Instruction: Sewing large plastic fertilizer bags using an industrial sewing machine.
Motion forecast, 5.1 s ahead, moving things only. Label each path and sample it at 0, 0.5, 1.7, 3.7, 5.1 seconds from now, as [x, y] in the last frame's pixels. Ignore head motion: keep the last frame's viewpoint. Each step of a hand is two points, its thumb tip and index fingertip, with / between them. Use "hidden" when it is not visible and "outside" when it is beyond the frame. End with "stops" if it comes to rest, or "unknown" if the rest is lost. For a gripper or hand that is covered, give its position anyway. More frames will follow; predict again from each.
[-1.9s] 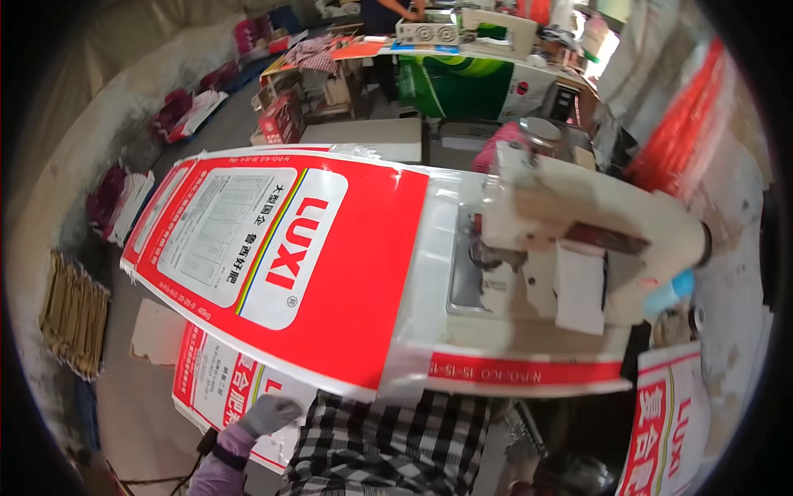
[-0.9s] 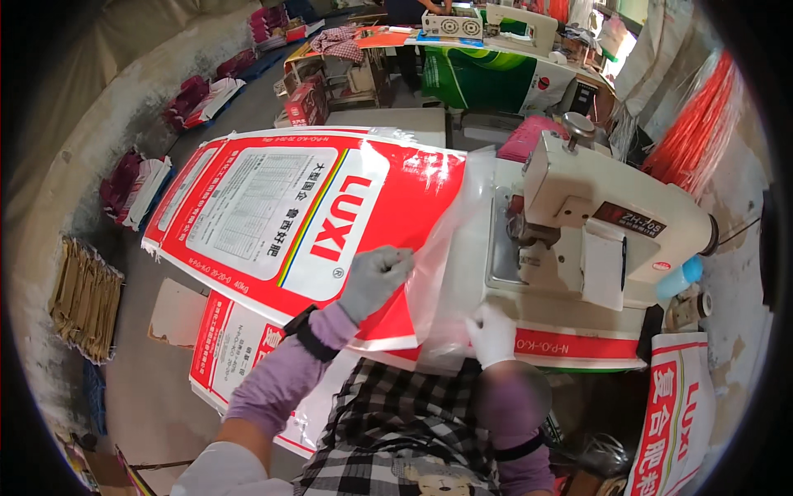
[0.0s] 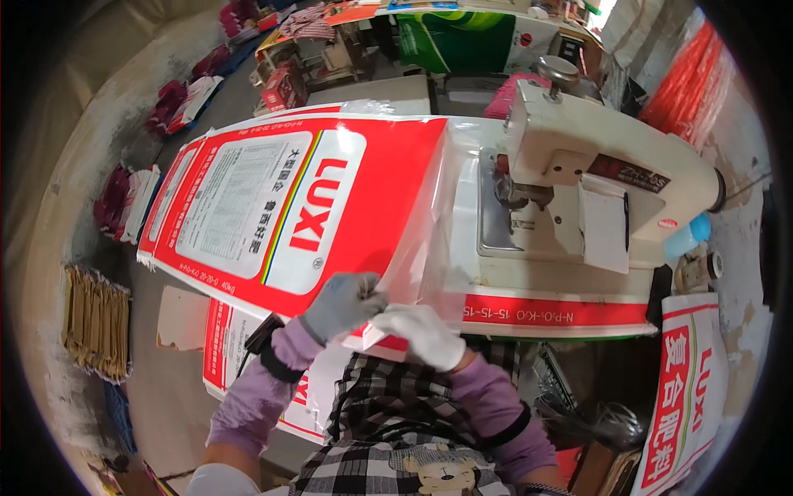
red and white LUXI fertilizer bag: [295, 208] [292, 246] [305, 275] [356, 240] [359, 255]
left hand: [384, 294]/[375, 302] [269, 430]/[264, 421] [289, 447]/[275, 440] [479, 234]/[478, 226] [440, 423]/[434, 405]
right hand: [392, 321]/[379, 316] [390, 301]/[392, 304] [490, 259]/[484, 253] [472, 380]/[474, 361] [477, 381]/[480, 355]

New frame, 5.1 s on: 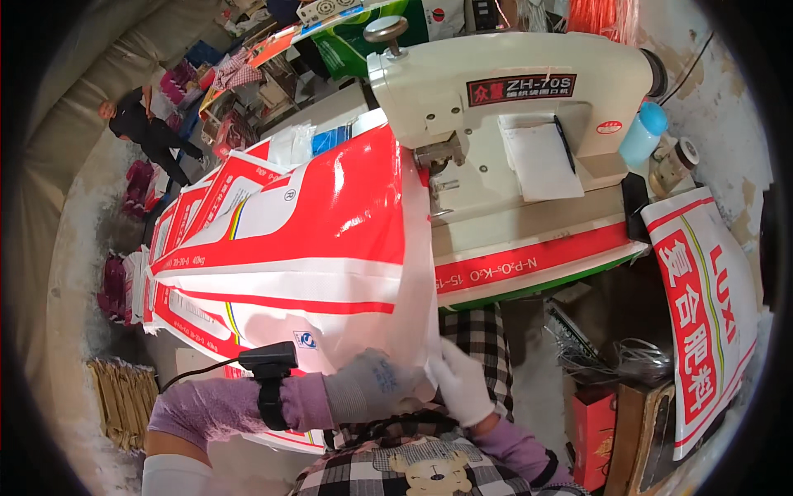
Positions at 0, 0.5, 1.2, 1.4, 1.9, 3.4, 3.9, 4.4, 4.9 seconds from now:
red and white LUXI fertilizer bag: [304, 267] [334, 257] [156, 266] [163, 296] [219, 262] [297, 172] [253, 204] [230, 226] [246, 225]
left hand: [413, 405]/[403, 388] [386, 283]/[391, 246] [437, 322]/[430, 307] [440, 324]/[434, 308] [411, 382]/[409, 367] [199, 172]/[203, 143] [73, 228]/[76, 221] [386, 209]/[400, 192] [427, 220]/[417, 189]
right hand: [437, 353]/[437, 327] [431, 340]/[433, 334] [430, 282]/[430, 267] [434, 283]/[432, 275] [428, 356]/[417, 341] [425, 232]/[430, 201] [364, 328]/[356, 308] [396, 374]/[403, 373] [405, 374]/[401, 374]

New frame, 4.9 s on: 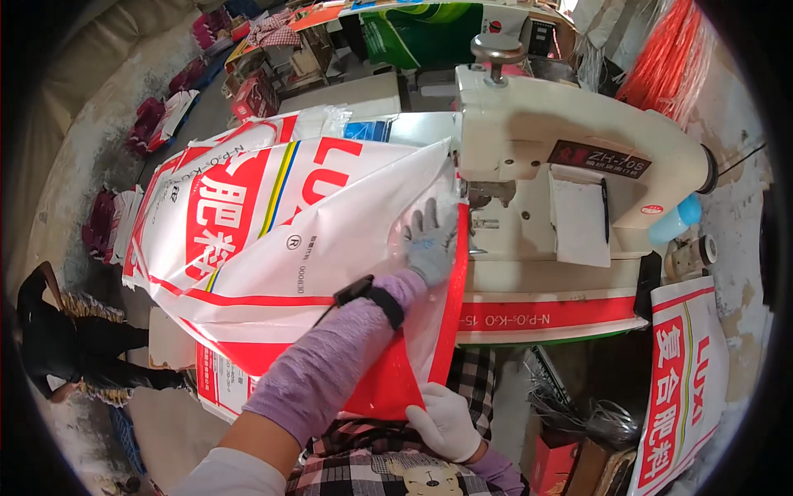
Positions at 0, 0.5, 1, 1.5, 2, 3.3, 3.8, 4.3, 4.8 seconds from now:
red and white LUXI fertilizer bag: [285, 248] [304, 242] [264, 198] [197, 363] [269, 378] stops
red and white LUXI fertilizer bag: [234, 317] [234, 317] [234, 317] [234, 317] [234, 317] [257, 204] [251, 204] [246, 201] [254, 203]
left hand: [455, 246]/[452, 211] [274, 353]/[267, 328] [170, 272]/[170, 267] [250, 485]/[254, 489] [327, 461]/[333, 465] [300, 270]/[284, 244] [358, 278]/[362, 272] [303, 258]/[313, 254] [317, 291]/[317, 297]
right hand: [410, 410]/[404, 406] [441, 375]/[438, 369] [306, 346]/[310, 330] [315, 353]/[301, 338] [380, 311]/[381, 304] [433, 314]/[440, 297] [374, 283]/[381, 277] [376, 289]/[392, 288] [318, 307]/[315, 301]

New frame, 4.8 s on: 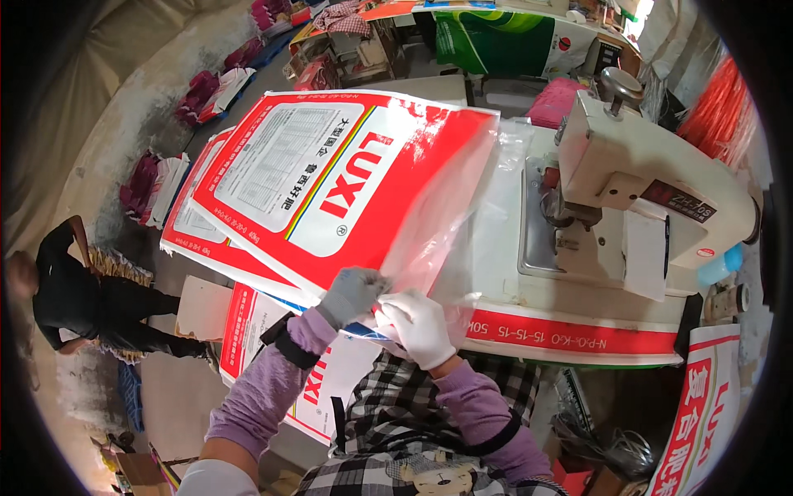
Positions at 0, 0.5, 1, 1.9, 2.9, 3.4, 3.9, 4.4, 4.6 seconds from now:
red and white LUXI fertilizer bag: [341, 186] [332, 179] [327, 234] [272, 251] [396, 220] [384, 196] [359, 194] [367, 229] [388, 258]
left hand: [385, 287]/[383, 293] [380, 242]/[370, 237] [245, 392]/[251, 380] [156, 210]/[156, 202] [514, 297]/[535, 280] [448, 379]/[447, 350] [515, 383]/[530, 367] [455, 448]/[471, 435] [457, 272]/[476, 246]
right hand: [391, 305]/[388, 298] [382, 262]/[378, 254] [473, 251]/[491, 235] [316, 386]/[297, 358] [517, 394]/[522, 368] [515, 284]/[511, 267] [464, 384]/[477, 352] [490, 363]/[520, 330] [494, 366]/[508, 341]

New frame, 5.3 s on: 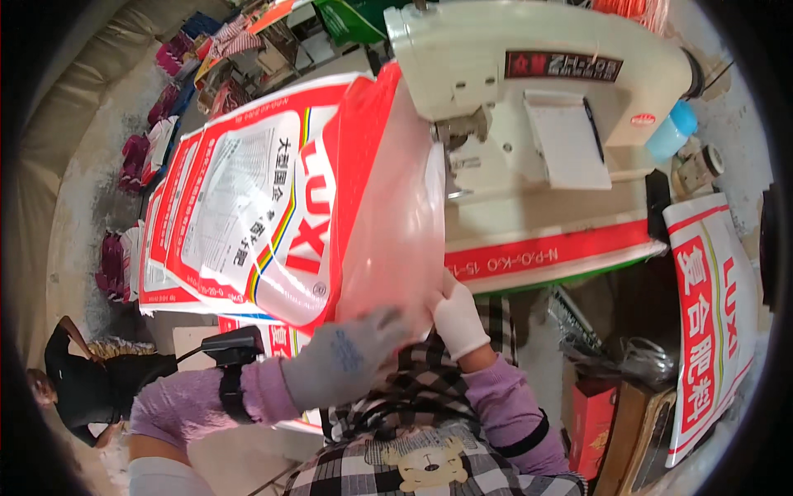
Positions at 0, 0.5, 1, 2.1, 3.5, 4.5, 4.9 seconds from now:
red and white LUXI fertilizer bag: [304, 217] [299, 225] [305, 160] [272, 214] [231, 242] [254, 379] [236, 395]
left hand: [408, 364]/[410, 324] [424, 373]/[422, 363] [411, 364]/[448, 348] [469, 263]/[486, 230] [199, 337]/[216, 325] [345, 442]/[351, 446] [314, 361]/[314, 357]
right hand: [427, 289]/[424, 261] [430, 260]/[452, 214] [431, 212]/[436, 196] [412, 364]/[410, 359] [336, 297]/[333, 273] [370, 311]/[367, 297] [373, 336]/[373, 332]

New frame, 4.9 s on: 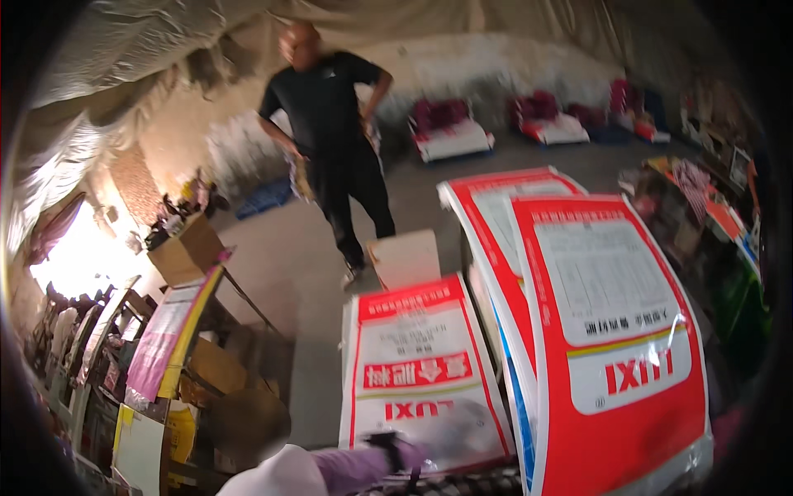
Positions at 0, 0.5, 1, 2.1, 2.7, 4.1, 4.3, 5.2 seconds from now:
red and white LUXI fertilizer bag: [613, 329] [610, 315] [624, 333] [604, 332] [570, 330] [556, 441] [568, 440] [605, 390]
left hand: [455, 450]/[457, 445] outside/[602, 491] [626, 455]/[629, 458] [595, 460]/[597, 458] [432, 456]/[455, 446] [664, 467]/[665, 473] [653, 481]/[652, 489] outside
right hand: outside outside outside [566, 478]/[565, 470] [621, 491]/[620, 495] outside outside outside

